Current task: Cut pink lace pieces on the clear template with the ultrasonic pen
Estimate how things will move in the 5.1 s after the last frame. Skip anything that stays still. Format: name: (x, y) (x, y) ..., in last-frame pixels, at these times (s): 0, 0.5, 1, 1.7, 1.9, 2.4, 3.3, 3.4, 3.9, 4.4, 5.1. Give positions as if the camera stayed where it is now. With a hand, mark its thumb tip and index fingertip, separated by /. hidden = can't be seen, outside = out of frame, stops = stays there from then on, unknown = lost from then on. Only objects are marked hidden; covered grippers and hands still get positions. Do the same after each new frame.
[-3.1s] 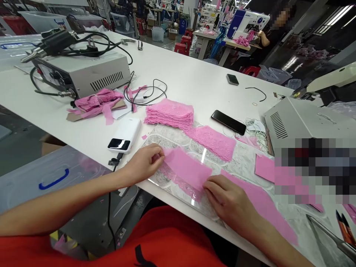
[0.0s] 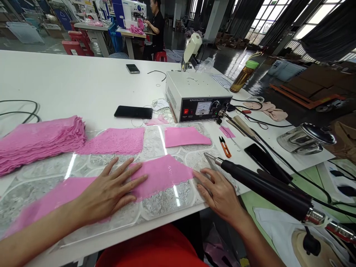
black ultrasonic pen with metal tip: (274, 190) (274, 190) (274, 190) (274, 190) (275, 188) (295, 188) (280, 180) (280, 181) (280, 178) (271, 181) (289, 187)
left hand: (135, 197)/(148, 177) (167, 190)/(178, 174) (167, 192)/(178, 173) (168, 192)/(178, 173) (168, 193)/(178, 174) (169, 193)/(177, 175) (168, 193)/(178, 175) (168, 193)/(178, 175) (168, 192)/(178, 174) (146, 195)/(158, 179) (183, 192)/(193, 175)
right hand: (199, 184)/(193, 172) (199, 185)/(193, 172) (200, 185)/(194, 172) (230, 181)/(245, 166) (243, 171)/(248, 161) (278, 176)/(271, 167) (248, 171)/(245, 168) (247, 171)/(246, 168) (240, 169)/(240, 167) (244, 173)/(243, 165) (250, 177)/(249, 167)

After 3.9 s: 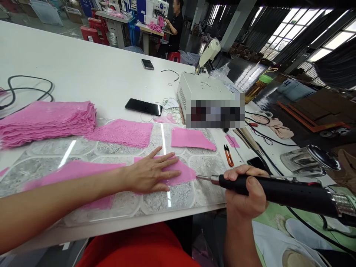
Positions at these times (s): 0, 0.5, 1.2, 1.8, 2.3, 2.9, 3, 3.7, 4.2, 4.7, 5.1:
black ultrasonic pen with metal tip: (286, 194) (277, 195) (296, 204) (293, 202) (294, 202) (289, 198) (289, 198) (293, 205) (235, 199) (201, 208) (195, 206)
left hand: (169, 190)/(180, 174) (149, 189)/(161, 175) (184, 192)/(195, 177) (185, 195)/(196, 175) (184, 195)/(197, 175) (184, 196)/(198, 176) (184, 196)/(198, 176) (180, 190)/(193, 172) (125, 192)/(147, 187) (121, 193)/(145, 191) (124, 193)/(145, 191)
right hand: (247, 178)/(247, 176) (251, 183)/(251, 175) (256, 188)/(256, 178) (254, 185)/(255, 176) (256, 185)/(257, 176) (250, 182)/(252, 176) (250, 181)/(251, 177) (261, 191)/(261, 181) (226, 197)/(227, 181) (183, 203)/(182, 188) (178, 203)/(176, 189)

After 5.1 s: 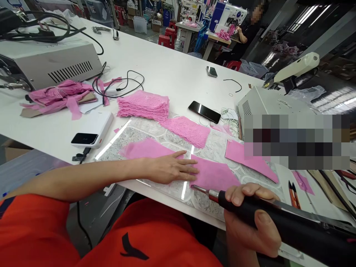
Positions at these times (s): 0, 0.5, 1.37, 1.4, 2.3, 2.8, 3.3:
black ultrasonic pen with metal tip: (289, 225) (288, 222) (289, 224) (286, 224) (252, 217) (250, 216) (250, 215)
left hand: (178, 175)/(195, 183) (179, 176)/(196, 184) (155, 171)/(168, 177) (154, 171)/(167, 178) (156, 197)/(174, 180) stops
right hand: (259, 211)/(260, 198) (254, 208)/(255, 198) (267, 215)/(268, 198) (266, 215)/(266, 198) (224, 206)/(224, 190) (230, 210)/(230, 195) (230, 209)/(230, 193)

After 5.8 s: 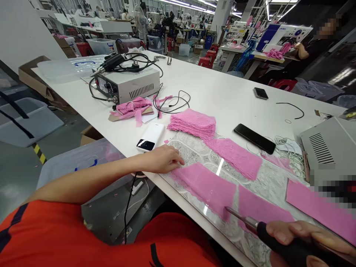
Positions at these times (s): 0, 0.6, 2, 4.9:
left hand: (180, 167)/(185, 168) (194, 176)/(203, 171) (218, 199)/(232, 195) (177, 170)/(177, 173)

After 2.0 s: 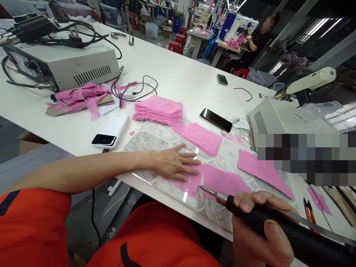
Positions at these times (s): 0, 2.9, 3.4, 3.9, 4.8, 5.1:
black ultrasonic pen with metal tip: (295, 233) hidden hidden (219, 201) (179, 172) (179, 172)
left hand: (187, 182)/(198, 175) (145, 164)/(146, 166) (143, 165)/(143, 169) (135, 161)/(150, 163) (137, 164)/(151, 163) (137, 165)/(151, 163)

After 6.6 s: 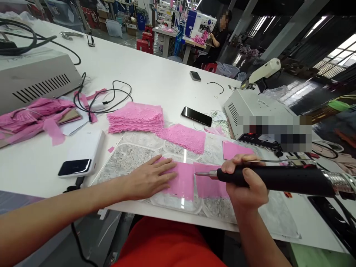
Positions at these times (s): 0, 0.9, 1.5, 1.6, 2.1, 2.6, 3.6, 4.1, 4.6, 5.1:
black ultrasonic pen with metal tip: (284, 179) (286, 188) (284, 188) (284, 186) (275, 182) (278, 182) (272, 180) (269, 178) (266, 177) (266, 176)
left hand: (169, 185)/(178, 176) (182, 163)/(180, 165) (186, 171)/(188, 169) (185, 171)/(190, 169) (185, 174)/(189, 173) (185, 178)/(190, 170) stops
right hand: (244, 169)/(243, 161) (245, 174)/(247, 165) (245, 173)/(249, 164) (244, 171)/(249, 163) (235, 166)/(241, 159) (239, 167)/(244, 159) (236, 164)/(241, 157) (234, 163)/(239, 157) (232, 163)/(236, 158) (232, 162)/(239, 159)

